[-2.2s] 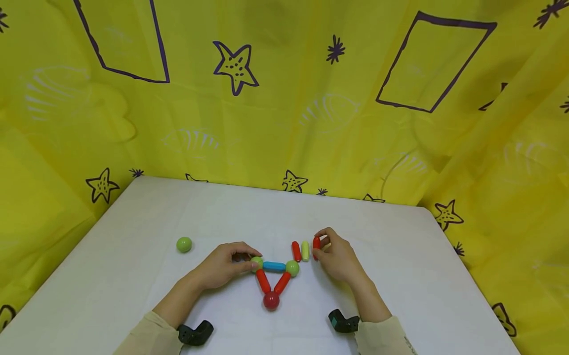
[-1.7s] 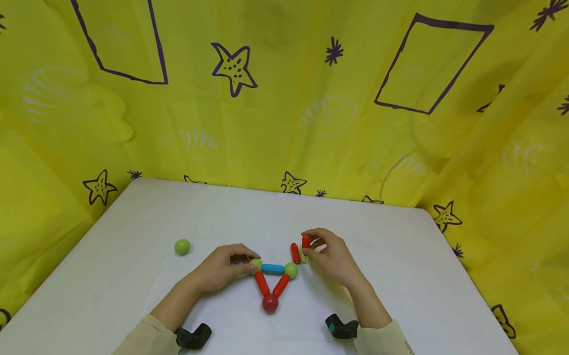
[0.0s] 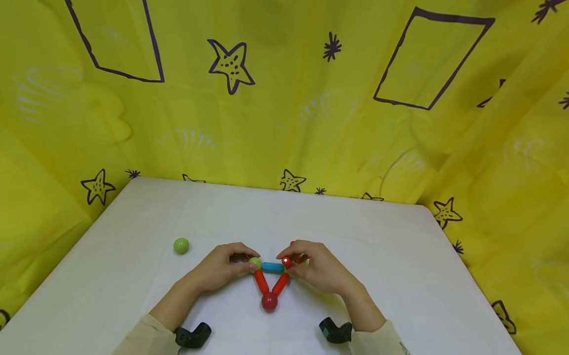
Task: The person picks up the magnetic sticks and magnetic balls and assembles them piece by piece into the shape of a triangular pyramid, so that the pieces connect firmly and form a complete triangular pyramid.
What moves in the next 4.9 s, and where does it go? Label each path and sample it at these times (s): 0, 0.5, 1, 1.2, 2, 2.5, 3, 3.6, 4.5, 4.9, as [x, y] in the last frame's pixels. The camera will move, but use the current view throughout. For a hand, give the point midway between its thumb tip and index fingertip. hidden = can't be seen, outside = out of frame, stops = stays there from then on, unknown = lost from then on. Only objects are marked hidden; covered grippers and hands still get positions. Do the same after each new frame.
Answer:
light green magnetic stick: [304, 251] [304, 251] [304, 251] [303, 248] [305, 250] [307, 241] [295, 242] [275, 253] [264, 261] [264, 262]
right hand: [287, 266] [296, 252] [308, 246] [307, 247] [308, 248] [308, 241] [298, 240] [278, 254] [270, 264] [273, 261]

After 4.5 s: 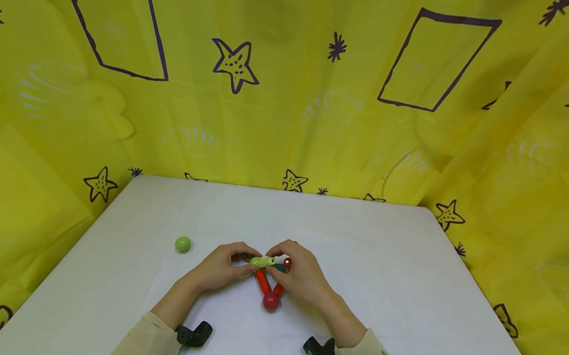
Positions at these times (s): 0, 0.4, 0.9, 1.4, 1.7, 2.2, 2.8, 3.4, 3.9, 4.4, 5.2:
red magnetic stick: [296, 252] [296, 252] [296, 252] [296, 252] [295, 249] [296, 250] [300, 246] [301, 240] [292, 249] [281, 260] [275, 281]
right hand: [272, 264] [275, 261] [294, 244] [300, 246] [299, 248] [301, 253] [304, 247] [303, 235] [293, 249] [283, 259] [275, 283]

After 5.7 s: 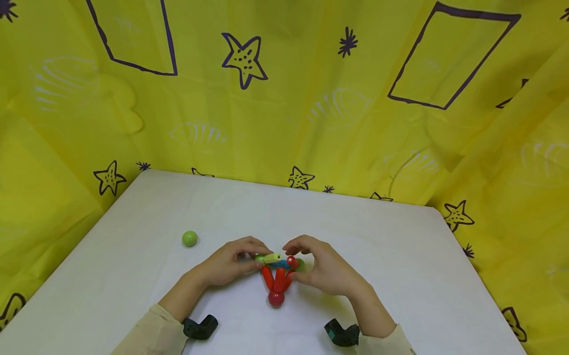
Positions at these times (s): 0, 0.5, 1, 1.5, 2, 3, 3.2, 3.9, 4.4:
green magnetic ball: [189, 239] [189, 239] [189, 239] [189, 239] [189, 239] [189, 239] [189, 239] [191, 239] [206, 239]
left hand: [270, 261] [272, 263] [272, 264] [271, 264] [271, 264] [236, 237] [214, 236] [200, 243] [215, 240]

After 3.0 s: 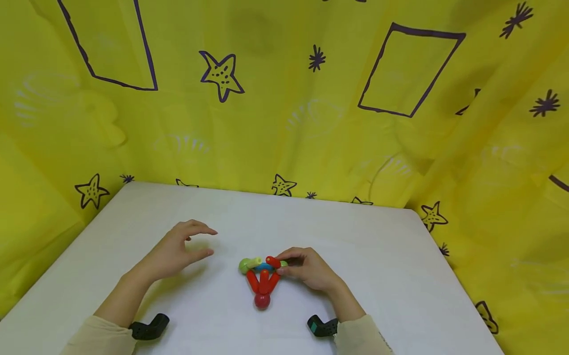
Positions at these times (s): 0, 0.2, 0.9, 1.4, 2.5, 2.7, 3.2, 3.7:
green magnetic ball: [172, 248] [172, 248] [174, 248] [188, 248] [252, 253] [259, 255] [265, 260] [265, 260]
left hand: [218, 245] [196, 244] [182, 252] [197, 249] [259, 256] [267, 259] [273, 263] [273, 269]

